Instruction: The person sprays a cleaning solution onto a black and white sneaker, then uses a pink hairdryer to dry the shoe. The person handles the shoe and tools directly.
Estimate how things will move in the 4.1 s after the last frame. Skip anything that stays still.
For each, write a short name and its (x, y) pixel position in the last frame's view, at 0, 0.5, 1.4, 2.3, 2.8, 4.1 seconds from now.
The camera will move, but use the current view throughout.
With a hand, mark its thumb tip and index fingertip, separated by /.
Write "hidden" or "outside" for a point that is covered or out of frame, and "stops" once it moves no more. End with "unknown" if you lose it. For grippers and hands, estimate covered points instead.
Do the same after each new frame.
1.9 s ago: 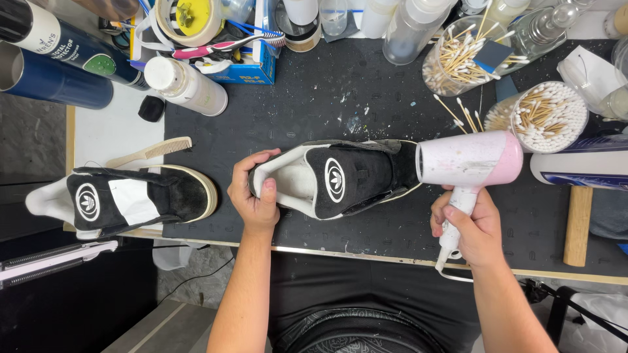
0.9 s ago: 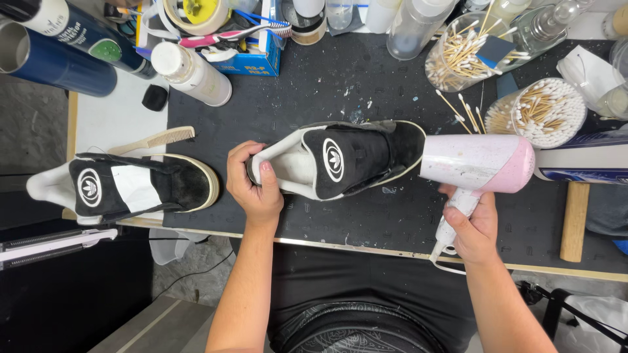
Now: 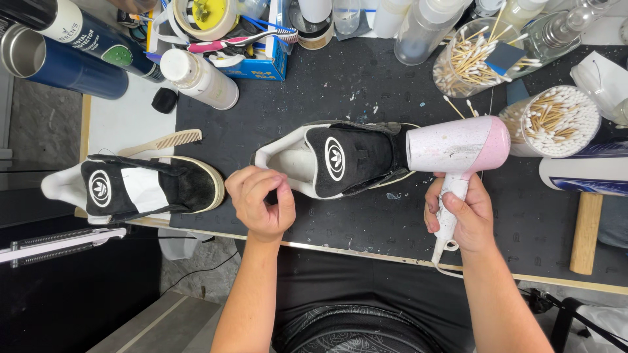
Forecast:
pink and white hairdryer: (457, 149) (457, 145) (473, 176) (460, 147) (464, 144) (457, 140)
left hand: (285, 178)/(278, 176) (275, 167)/(256, 139) (276, 153)/(264, 136) (334, 198)/(315, 167) outside (351, 164)/(336, 131)
right hand: (450, 196)/(441, 175) (449, 194)/(441, 172) (451, 218)/(453, 187) (457, 191)/(442, 170) (460, 189)/(447, 169) (458, 183)/(440, 164)

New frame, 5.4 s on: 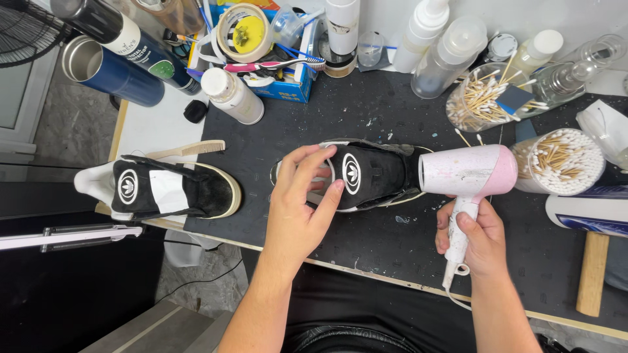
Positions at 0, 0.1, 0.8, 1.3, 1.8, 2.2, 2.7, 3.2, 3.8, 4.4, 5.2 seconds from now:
pink and white hairdryer: (467, 175) (467, 175) (468, 175) (475, 174) (487, 179) (491, 177) (479, 175) (476, 178) (470, 177) stops
left hand: (339, 183)/(332, 152) (343, 181)/(340, 151) (341, 195)/(338, 158) (347, 208)/(339, 158) (347, 203)/(344, 161) (339, 195)/(333, 156) (265, 180)/(259, 171) (273, 189)/(277, 151) (273, 187)/(281, 152) (279, 183)/(279, 153) (382, 193)/(377, 152)
right hand: (464, 216)/(452, 199) (464, 216)/(452, 201) (467, 214)/(451, 196) (473, 213)/(456, 193) (478, 222)/(465, 197) (480, 220)/(467, 196) (473, 219)/(458, 196) (473, 221)/(457, 200) (470, 222)/(452, 197) (477, 219)/(453, 194) (473, 216)/(451, 193)

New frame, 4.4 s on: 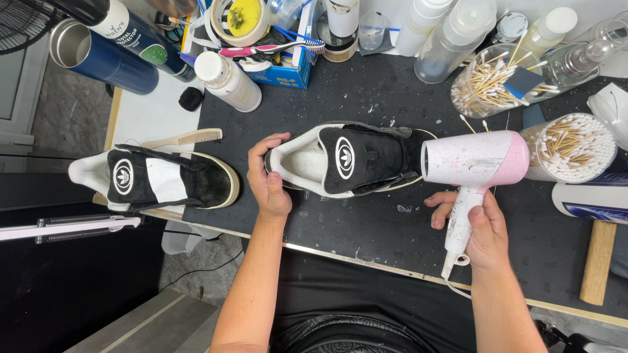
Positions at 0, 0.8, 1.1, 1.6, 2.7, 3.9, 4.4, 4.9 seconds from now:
pink and white hairdryer: (474, 163) (472, 162) (474, 162) (475, 160) (477, 161) (472, 163) (485, 160) (491, 161)
left hand: (275, 172)/(276, 141) (382, 182)/(377, 139) (382, 181)/(374, 140) (372, 162)/(373, 156) (341, 199)/(325, 171) (260, 174)/(267, 133) (263, 173)/(271, 134) (269, 171)/(274, 134)
right hand: (481, 208)/(455, 182) (476, 205)/(454, 182) (476, 205)/(455, 181) (480, 203)/(456, 181) (484, 202)/(459, 182) (479, 203)/(455, 185) (492, 200)/(462, 180) (495, 204)/(466, 179)

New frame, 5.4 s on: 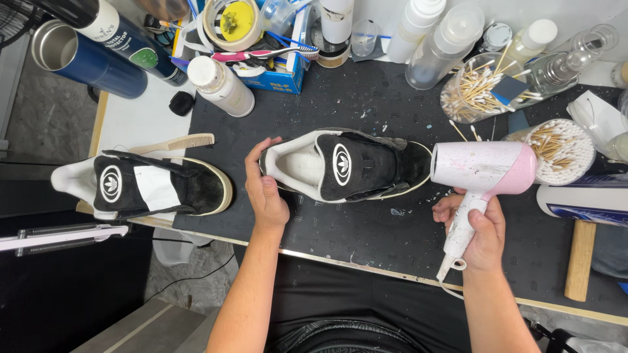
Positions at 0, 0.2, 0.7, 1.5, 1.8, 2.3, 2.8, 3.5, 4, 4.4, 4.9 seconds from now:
left hand: (266, 176)/(269, 139) (267, 176)/(269, 139) (266, 176)/(269, 139) (411, 198)/(410, 152) (408, 190)/(407, 169) (413, 227)/(417, 213) (257, 178)/(245, 156) (281, 184)/(257, 154) (274, 181)/(256, 154) (274, 176)/(258, 155) (274, 175)/(258, 155)

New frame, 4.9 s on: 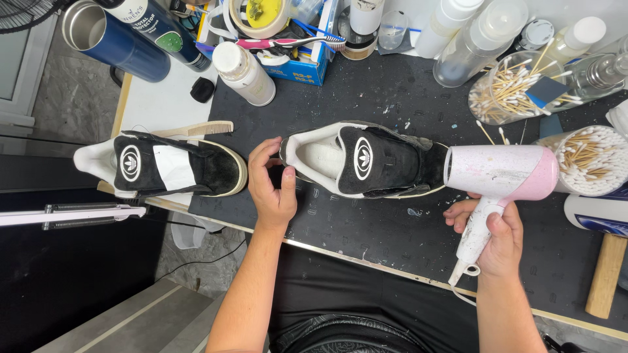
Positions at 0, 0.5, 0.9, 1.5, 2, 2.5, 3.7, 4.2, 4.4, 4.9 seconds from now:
pink and white hairdryer: (499, 176) (499, 176) (498, 177) (518, 190) (508, 188) (501, 187) (502, 181) stops
left hand: (292, 166)/(276, 145) (292, 166)/(276, 144) (291, 166)/(277, 144) (289, 166)/(275, 144) (290, 165)/(275, 144) (313, 182)/(294, 163) (392, 189)/(390, 141) (373, 169)/(363, 156) (311, 173)/(307, 184) (340, 177)/(330, 164)
right hand: (496, 215)/(475, 198) (496, 216)/(474, 197) (496, 217)/(473, 200) (499, 229)/(483, 211) (492, 227)/(477, 208) (490, 224)/(474, 205) (491, 220)/(476, 199) (492, 219)/(476, 199) (491, 219)/(475, 199) (502, 216)/(478, 196)

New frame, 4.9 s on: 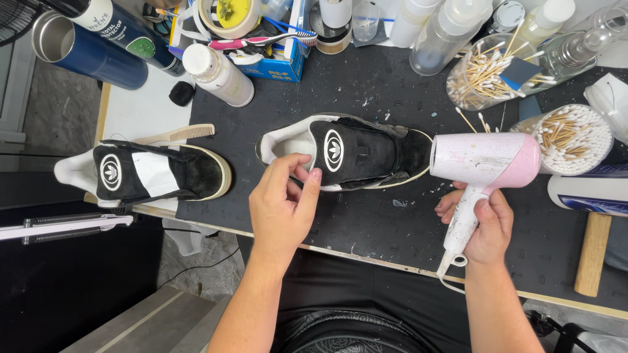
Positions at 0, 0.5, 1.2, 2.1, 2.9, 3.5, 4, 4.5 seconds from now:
left hand: (316, 173)/(305, 160) (290, 167)/(284, 165) (250, 168)/(267, 128) (248, 170)/(267, 128) unknown

